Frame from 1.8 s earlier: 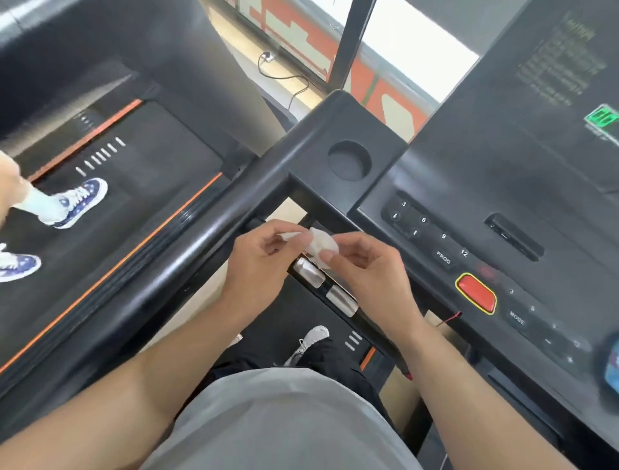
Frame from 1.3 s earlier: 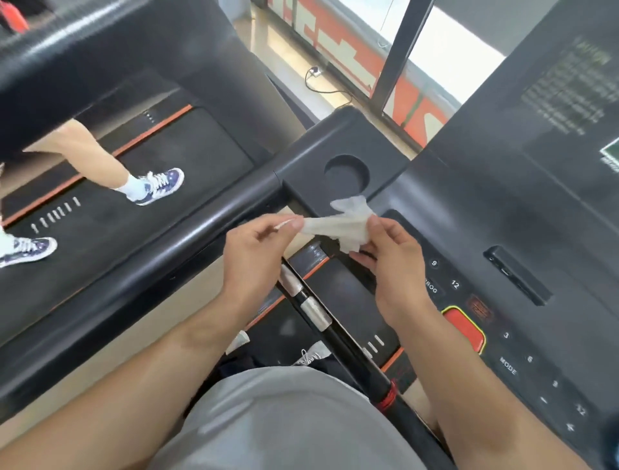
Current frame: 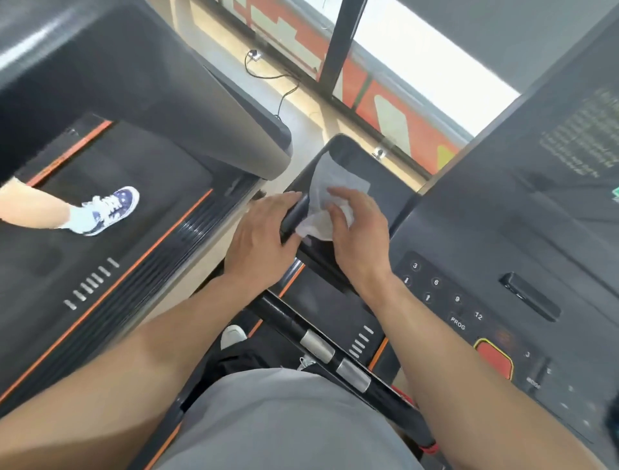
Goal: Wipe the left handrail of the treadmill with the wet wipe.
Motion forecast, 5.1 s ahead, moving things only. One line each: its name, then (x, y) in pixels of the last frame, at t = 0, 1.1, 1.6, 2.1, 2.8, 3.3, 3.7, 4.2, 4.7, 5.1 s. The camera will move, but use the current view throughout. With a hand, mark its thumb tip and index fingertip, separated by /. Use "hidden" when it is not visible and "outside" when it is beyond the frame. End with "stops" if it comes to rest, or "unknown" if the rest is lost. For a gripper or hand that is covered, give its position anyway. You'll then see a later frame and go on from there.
white wet wipe: (331, 197) (351, 174) (329, 245) (331, 240) (329, 221) (347, 222) (350, 243) (365, 181) (358, 186) (350, 237)
left hand: (297, 234)/(297, 194) (293, 205)/(289, 194) (296, 207)/(289, 195) (297, 212)/(289, 197) (298, 214)/(290, 196) (298, 218)/(290, 197) stops
right hand: (334, 204)/(331, 190) (337, 178)/(361, 153) (307, 279)/(328, 234) (321, 240)/(340, 233) (328, 227)/(328, 234) (358, 229)/(354, 211) (368, 241)/(356, 244) (357, 204)/(350, 171) (351, 197)/(353, 176) (321, 270)/(354, 231)

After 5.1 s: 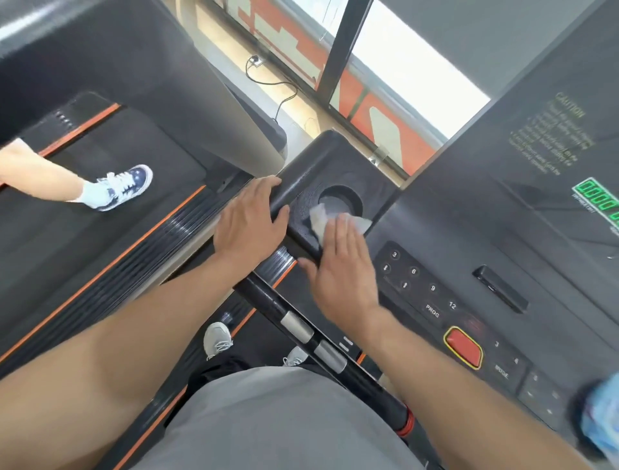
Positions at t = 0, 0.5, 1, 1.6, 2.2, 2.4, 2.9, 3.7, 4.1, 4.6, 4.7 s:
white wet wipe: (335, 224) (356, 190) (358, 197) (344, 237) (338, 212) (315, 235) (304, 200) (345, 249) (353, 231) (319, 192) (314, 204)
left hand: (284, 206)/(276, 181) (286, 209)/(278, 183) (286, 214)/(279, 182) (282, 213)/(279, 177) (278, 213)/(280, 180) (273, 214)/(279, 181) (264, 198)/(272, 174) (271, 206)/(273, 178) (283, 213)/(279, 183) stops
right hand: (305, 253)/(338, 219) (332, 197)/(375, 180) (327, 199)/(382, 191) (300, 275)/(335, 240) (336, 228)/(328, 205) (285, 269)/(294, 226) (278, 229)/(294, 196) (293, 270)/(339, 239) (301, 248)/(330, 214) (311, 200)/(336, 186) (314, 218)/(327, 190)

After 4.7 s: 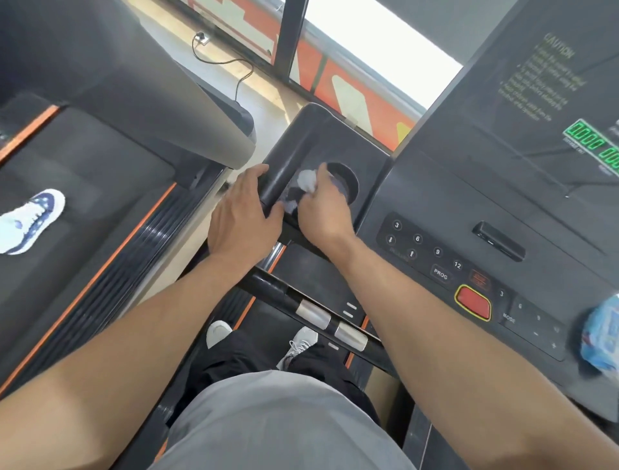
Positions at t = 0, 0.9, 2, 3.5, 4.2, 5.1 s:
white wet wipe: (308, 186) (299, 270) (228, 251) (334, 150) (259, 201) (247, 183)
left hand: (281, 202)/(265, 166) (284, 277)/(282, 280) (213, 230)/(217, 215) (268, 194)/(257, 175) (222, 205)/(221, 201) (212, 199)/(206, 184)
right hand: (311, 201)/(319, 169) (324, 238)/(299, 257) (234, 258)/(255, 216) (346, 124)/(353, 135) (262, 190)/(253, 177) (258, 163)/(277, 178)

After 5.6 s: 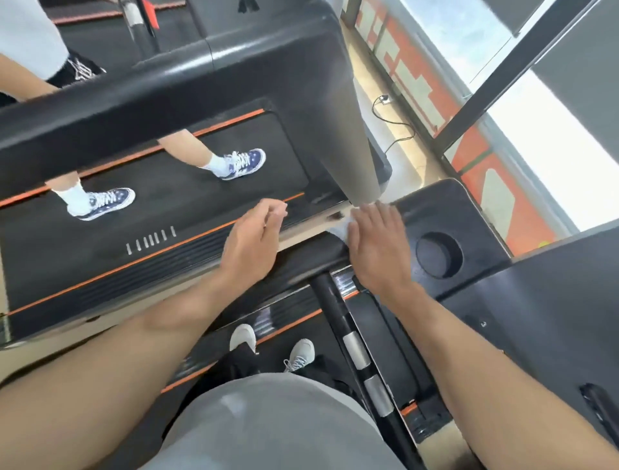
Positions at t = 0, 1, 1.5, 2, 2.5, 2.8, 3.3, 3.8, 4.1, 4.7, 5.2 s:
white wet wipe: (344, 231) (303, 253) (305, 252) (239, 288) (230, 298) (328, 242) (247, 282) (283, 264) (305, 252) (203, 314) (191, 315)
left hand: (277, 209)/(286, 215) (204, 260)/(206, 275) (216, 260)/(216, 278) (195, 271)/(215, 264) (200, 276)/(207, 260) (224, 289)/(224, 278) (204, 274)/(210, 254) (208, 270)/(206, 291) (203, 271)/(195, 297) (152, 267)/(180, 275) (182, 309)/(160, 323)
right hand: (359, 222)/(359, 222) (302, 253)/(315, 231) (299, 256)/(326, 234) (205, 304)/(201, 280) (196, 316)/(208, 286) (307, 247)/(311, 241) (224, 302)/(219, 276) (258, 271)/(260, 263) (286, 258)/(295, 239) (211, 332)/(184, 309) (221, 304)/(240, 294)

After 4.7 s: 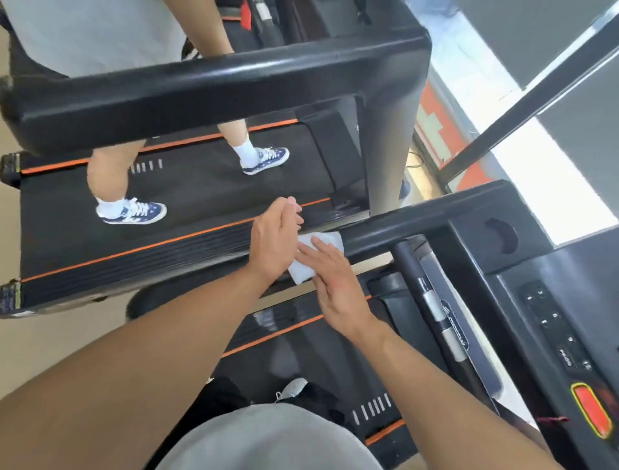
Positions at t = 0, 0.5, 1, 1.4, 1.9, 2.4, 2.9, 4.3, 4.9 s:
white wet wipe: (315, 255) (312, 251) (325, 247) (280, 252) (323, 233) (217, 272) (135, 303) (180, 292) (357, 234)
left hand: (291, 204)/(303, 218) (302, 247)/(290, 252) (277, 239)/(279, 216) (191, 259)/(192, 271) (182, 283)/(174, 273) (150, 291)/(145, 272) (62, 330)/(68, 312) (146, 254)/(168, 257) (262, 249)/(249, 264)
right hand: (321, 271)/(298, 249) (341, 244)/(357, 238) (327, 242)/(324, 231) (264, 253)/(259, 258) (331, 226)/(340, 247) (198, 297)/(194, 267) (119, 315)/(140, 297) (171, 296)/(181, 273) (347, 228)/(348, 228)

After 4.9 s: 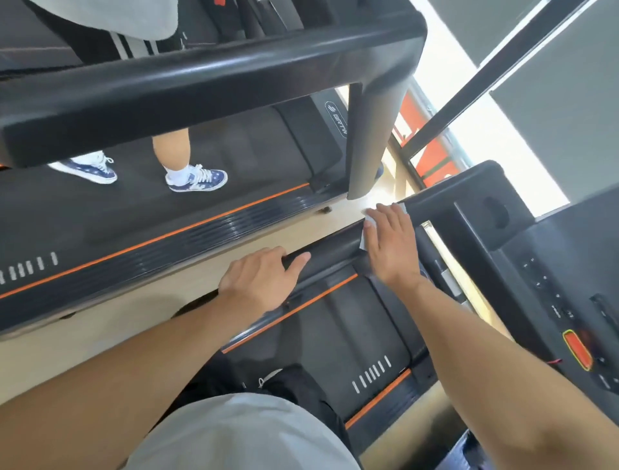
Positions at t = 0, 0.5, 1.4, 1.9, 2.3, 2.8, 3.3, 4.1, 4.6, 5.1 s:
white wet wipe: (381, 225) (305, 254) (323, 251) (304, 272) (366, 246) (377, 252) (378, 240) (378, 225) (323, 248) (194, 296)
left hand: (304, 251)/(285, 266) (288, 231)/(280, 225) (278, 230)/(269, 254) (294, 251)/(294, 241) (357, 241)/(359, 219) (365, 234)/(370, 209) (366, 232)/(368, 210) (356, 209)/(357, 196) (262, 213)/(273, 218) (164, 277)/(188, 278)
right hand: (374, 220)/(368, 218) (304, 250)/(309, 256) (307, 274)/(305, 244) (294, 280)/(303, 251) (370, 238)/(371, 241) (385, 246)/(354, 239) (384, 239)/(398, 242) (368, 227)/(370, 214) (327, 247)/(324, 241) (181, 345)/(182, 330)

